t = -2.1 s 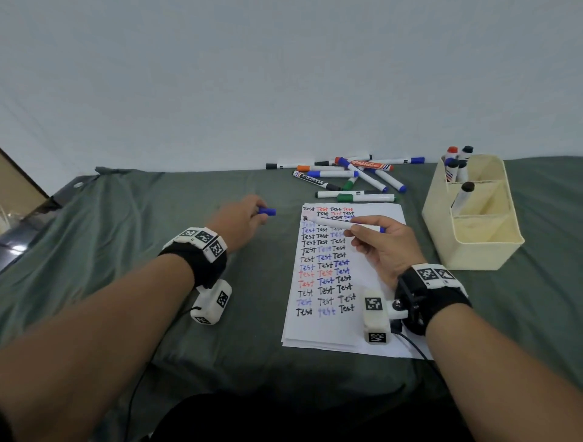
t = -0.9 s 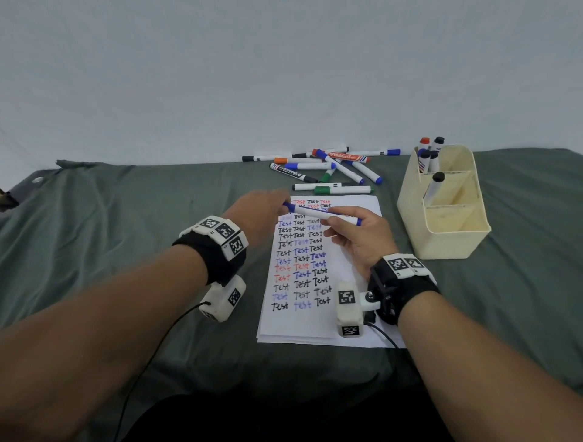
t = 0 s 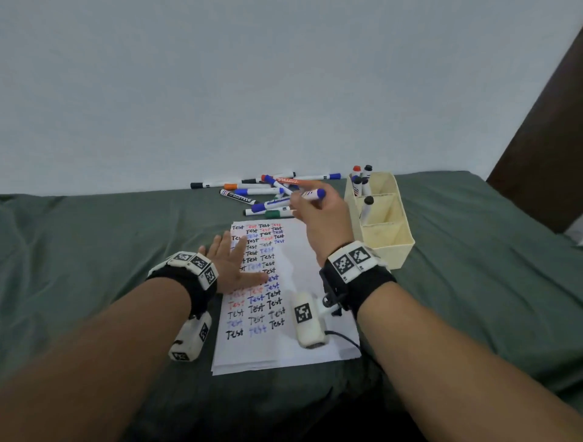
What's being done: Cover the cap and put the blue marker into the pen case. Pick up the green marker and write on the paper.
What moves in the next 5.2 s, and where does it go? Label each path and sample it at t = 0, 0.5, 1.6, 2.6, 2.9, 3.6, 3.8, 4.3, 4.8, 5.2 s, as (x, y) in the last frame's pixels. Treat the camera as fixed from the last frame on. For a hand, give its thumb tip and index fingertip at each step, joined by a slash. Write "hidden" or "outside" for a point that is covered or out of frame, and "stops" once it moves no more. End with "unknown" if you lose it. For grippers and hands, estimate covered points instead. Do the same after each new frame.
blue marker: (287, 200) (395, 147) (378, 185) stops
blue marker cap: (258, 208) (381, 176) hidden hidden hidden hidden hidden hidden hidden hidden
green marker: (283, 214) (283, 214) (283, 214) (292, 215) (287, 233) (283, 240) (287, 238) (287, 236) (290, 214) (285, 212)
green marker cap: (272, 214) (272, 214) (272, 214) (271, 217) (268, 234) hidden hidden hidden (183, 249) (183, 249)
left hand: (268, 275)/(243, 237) (268, 273)/(244, 237) (267, 276)/(243, 237) (274, 221)/(270, 220) (271, 237)/(273, 233) (267, 237)/(260, 234) (210, 236)/(209, 228) (199, 250)/(196, 233) (263, 292)/(249, 246) (266, 293)/(250, 246)
right hand: (294, 196)/(299, 183) (398, 136)/(404, 98) (286, 270)/(304, 232) (294, 249)/(305, 232) (304, 237)/(302, 227) (294, 243)/(300, 245) (295, 242)/(302, 243) (297, 240)/(304, 241) (297, 240)/(285, 216) (277, 211)/(275, 211)

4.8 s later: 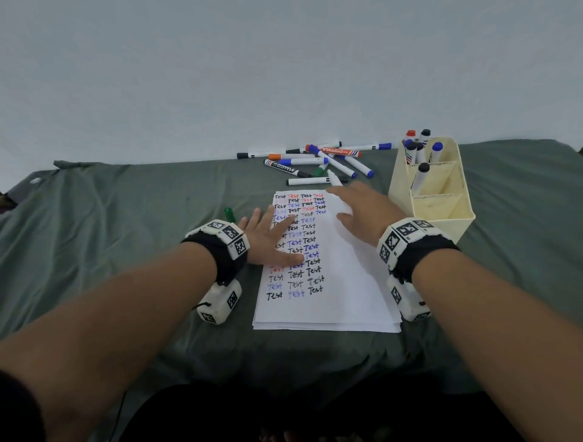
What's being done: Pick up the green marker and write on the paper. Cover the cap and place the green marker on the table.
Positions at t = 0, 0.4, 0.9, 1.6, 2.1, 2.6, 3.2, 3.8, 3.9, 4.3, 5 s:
green marker: (334, 180) (331, 176) (351, 196) (347, 199) (349, 199) (350, 199) (351, 198) (351, 196) (348, 199) (327, 211) (318, 208)
green marker cap: (230, 214) (230, 214) (230, 214) (230, 214) (230, 214) (230, 214) (230, 214) (230, 214) (230, 214) (230, 214) (254, 208)
left hand: (303, 260)/(290, 216) (306, 260)/(292, 215) (306, 262)/(292, 217) (304, 261)/(291, 216) (305, 261)/(291, 216) (305, 260)/(292, 216) (305, 260)/(293, 217) (304, 261)/(292, 217) (303, 261)/(292, 216) (301, 261)/(292, 217) (239, 208)/(238, 209)
right hand: (339, 211)/(329, 185) (320, 179)/(318, 179) (329, 204)/(336, 203) (328, 205)/(332, 205) (331, 205)/(336, 205) (334, 206)/(337, 205) (335, 207)/(339, 206) (328, 193)/(337, 194) (324, 195)/(330, 197) (322, 214)/(330, 207) (322, 214)/(321, 205)

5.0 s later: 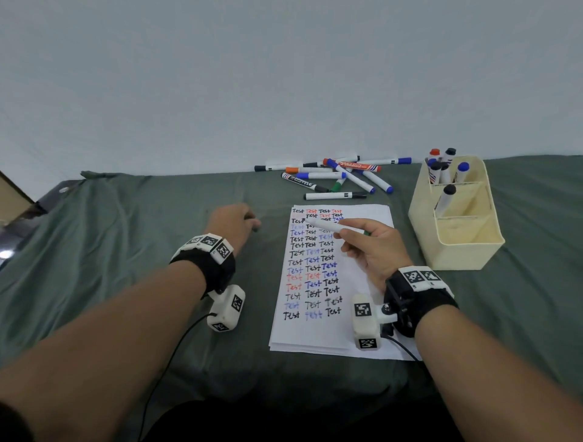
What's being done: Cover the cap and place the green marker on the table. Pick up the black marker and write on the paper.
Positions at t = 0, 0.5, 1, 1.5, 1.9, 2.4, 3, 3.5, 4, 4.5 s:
green marker: (337, 227) (336, 229) (334, 231) (331, 235) (318, 241) (212, 230) (187, 249) (185, 247) (194, 243) (203, 240)
green marker cap: (272, 225) (293, 222) (302, 226) (301, 229) (293, 237) (211, 237) (193, 257) hidden hidden hidden
left hand: (257, 223)/(255, 224) (293, 215)/(290, 219) (301, 228)/(306, 225) (298, 231)/(299, 228) (298, 236)/(294, 236) (214, 237)/(218, 224) (198, 257)/(193, 239) (196, 256)/(189, 237) (207, 238)/(197, 226) (306, 210)/(303, 196)
right hand: (340, 232)/(340, 223) (338, 235)/(337, 225) (336, 236)/(335, 224) (331, 238)/(332, 225) (325, 242)/(325, 228) (316, 240)/(321, 223) (341, 260)/(350, 231) (343, 261)/(352, 234) (344, 258)/(352, 230) (343, 263)/(352, 229)

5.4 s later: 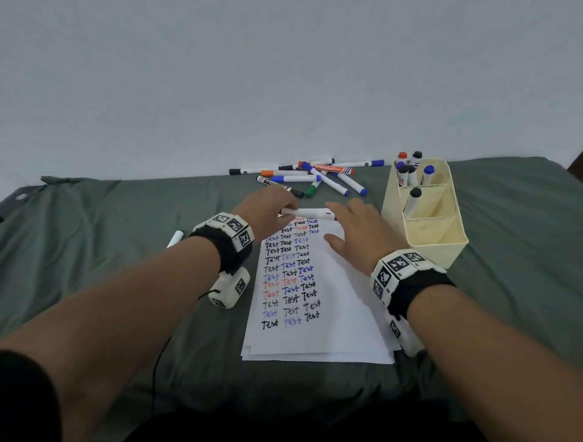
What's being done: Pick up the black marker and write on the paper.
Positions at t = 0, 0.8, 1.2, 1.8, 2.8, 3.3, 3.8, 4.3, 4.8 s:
black marker: (310, 213) (320, 232) (313, 233) (316, 233) (334, 208) (356, 211) (350, 220) stops
black marker cap: hidden (293, 222) (264, 224) (223, 227) (221, 233) stops
left hand: (293, 215)/(293, 211) (304, 231)/(302, 222) (296, 237)/(285, 241) (223, 230)/(225, 224) (288, 278)/(276, 238) (287, 276)/(275, 239) (294, 288)/(274, 240) stops
right hand: (325, 234)/(328, 204) (320, 237)/(303, 222) (319, 235)/(310, 223) (324, 234)/(317, 221) (321, 234)/(316, 200) (341, 205)/(344, 208) (325, 225)/(330, 224) stops

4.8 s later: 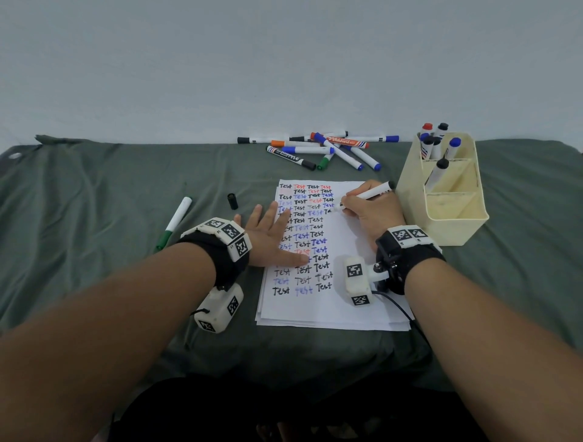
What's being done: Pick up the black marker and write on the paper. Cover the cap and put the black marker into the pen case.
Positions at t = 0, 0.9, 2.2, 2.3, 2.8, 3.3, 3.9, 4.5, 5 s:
black marker: (369, 194) (374, 193) (354, 200) (351, 200) (341, 201) (336, 200) (336, 201) (339, 200) (388, 114)
black marker cap: (232, 200) (232, 200) (232, 200) (232, 200) (258, 198) (285, 196) (303, 199) (306, 200) (350, 138)
left hand: (308, 260)/(286, 211) (308, 260)/(286, 211) (305, 257)/(288, 212) (299, 239)/(286, 210) (241, 198)/(240, 198) (281, 188)/(282, 194) (299, 188)/(297, 196) (306, 248)/(283, 200) (308, 247)/(284, 200)
right hand: (343, 199)/(347, 198) (349, 199)/(353, 197) (348, 196)/(340, 195) (344, 198)/(345, 195) (338, 200)/(341, 195) (336, 201)/(339, 195) (337, 200)/(340, 194) (340, 201)/(353, 197) (395, 113)/(426, 68)

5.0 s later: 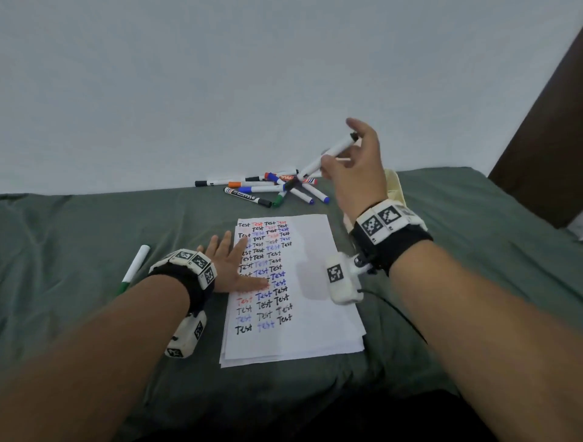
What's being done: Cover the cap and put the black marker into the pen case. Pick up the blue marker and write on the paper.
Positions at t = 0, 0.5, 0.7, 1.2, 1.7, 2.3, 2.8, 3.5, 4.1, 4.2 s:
black marker: (322, 160) (384, 155) (377, 162) (375, 173) stops
blue marker with blue label: (300, 194) (300, 194) (300, 194) (300, 194) (300, 194) (295, 189) (285, 182) (290, 231) stops
blue marker cap: hidden hidden hidden hidden hidden (277, 180) (259, 181) (224, 210) (191, 239) (190, 242)
left hand: (267, 281)/(243, 238) (268, 281)/(244, 238) (268, 281)/(243, 237) (268, 283)/(244, 239) (261, 199)/(251, 197) (275, 179)/(278, 178) (258, 184)/(259, 182) (281, 234)/(279, 231) (188, 243)/(192, 238) (184, 244)/(195, 242)
right hand: (327, 159)/(345, 125) (387, 148)/(382, 125) (369, 155)/(371, 143) (291, 255)/(302, 224) (289, 259)/(301, 227) (289, 261)/(300, 226) (295, 242)/(301, 223) (297, 237)/(297, 238) (297, 236)/(301, 235) (298, 236)/(301, 233)

